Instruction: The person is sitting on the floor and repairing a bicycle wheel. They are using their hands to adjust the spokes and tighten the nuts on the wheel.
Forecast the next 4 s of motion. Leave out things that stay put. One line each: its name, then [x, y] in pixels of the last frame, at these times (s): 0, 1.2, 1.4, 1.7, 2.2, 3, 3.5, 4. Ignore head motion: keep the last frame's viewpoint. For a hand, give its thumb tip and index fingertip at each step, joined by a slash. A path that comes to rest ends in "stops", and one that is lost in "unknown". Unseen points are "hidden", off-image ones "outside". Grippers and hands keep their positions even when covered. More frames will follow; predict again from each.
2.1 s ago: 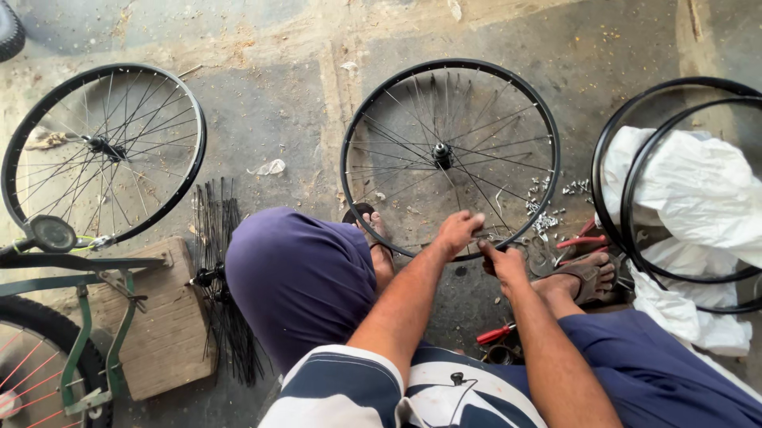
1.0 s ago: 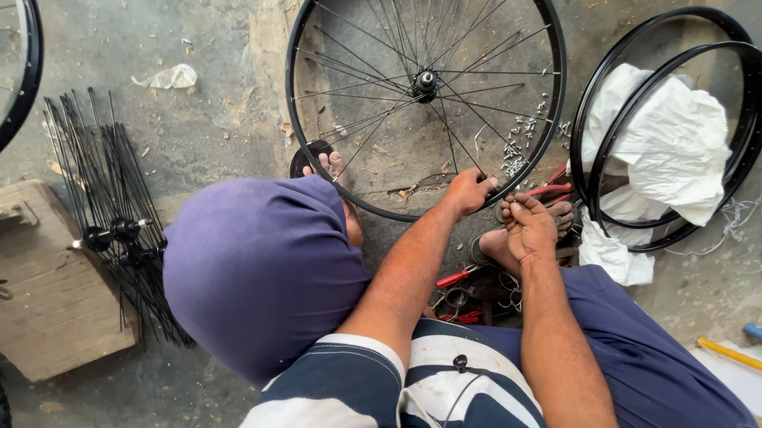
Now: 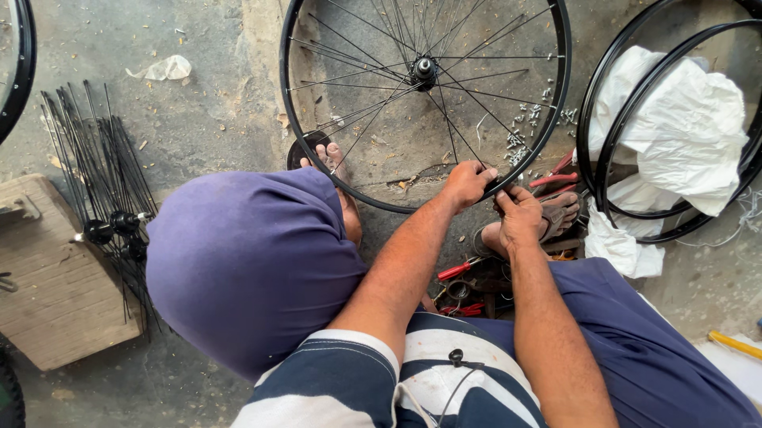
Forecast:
black spoked bicycle wheel: [424, 74] [416, 70] [413, 68] [414, 66] [412, 69] [405, 73] [408, 68] [411, 67]
left hand: [495, 172]/[490, 177] [488, 173]/[475, 177] [485, 174]/[474, 183] [486, 171]/[475, 181] [473, 171]/[463, 183] [472, 169]/[463, 181] [478, 166]/[469, 180] [468, 162]/[452, 157]
right hand: [498, 192]/[501, 185] [492, 195]/[493, 183] [502, 198]/[500, 189] [550, 198]/[550, 191] [604, 200]/[605, 187] [538, 182]/[536, 182] [474, 181]/[470, 177] [477, 177]/[474, 174]

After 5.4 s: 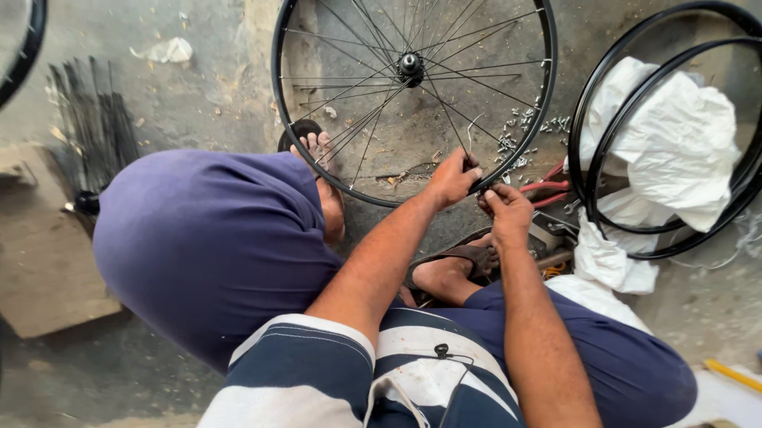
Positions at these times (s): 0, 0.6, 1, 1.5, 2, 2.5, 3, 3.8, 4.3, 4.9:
left hand: [478, 172]/[473, 164] [486, 170]/[481, 164] [485, 171]/[480, 165] [486, 171]/[482, 165] [486, 171]/[482, 165] [482, 169]/[480, 164] [477, 179]/[482, 164] [476, 173]/[476, 154] [468, 166]/[474, 153] [461, 162]/[470, 152]
right hand: [489, 191]/[491, 185] [490, 191]/[494, 186] [486, 193]/[489, 189] [490, 193]/[492, 190] [490, 194]/[491, 189] [487, 191]/[488, 187] [477, 182]/[483, 175] [465, 180]/[473, 171] [476, 178]/[472, 167] [467, 171]/[462, 172]

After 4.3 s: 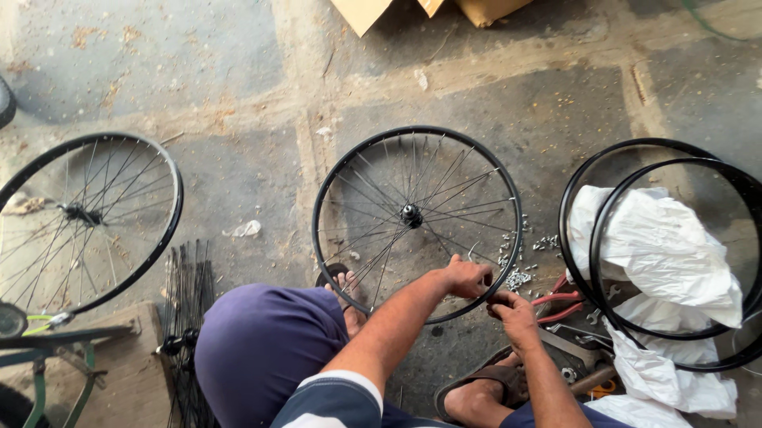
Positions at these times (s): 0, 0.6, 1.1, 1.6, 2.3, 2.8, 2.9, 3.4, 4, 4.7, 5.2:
left hand: [483, 293]/[487, 281] [476, 290]/[483, 280] [475, 293]/[480, 280] [469, 300]/[481, 289] [389, 236]/[390, 232] [408, 237]/[403, 236] [414, 242]/[405, 244] [399, 212]/[394, 208] [405, 214]/[384, 206] [411, 227]/[401, 225] [407, 278]/[400, 274]
right hand: [493, 304]/[488, 294] [483, 298]/[480, 299] [474, 299]/[471, 299] [472, 307]/[470, 313] [455, 306]/[455, 315] [461, 305]/[460, 314] [462, 305]/[461, 314] [461, 312]/[462, 322] [462, 310]/[463, 319] [463, 302]/[464, 311] [463, 288]/[465, 299]

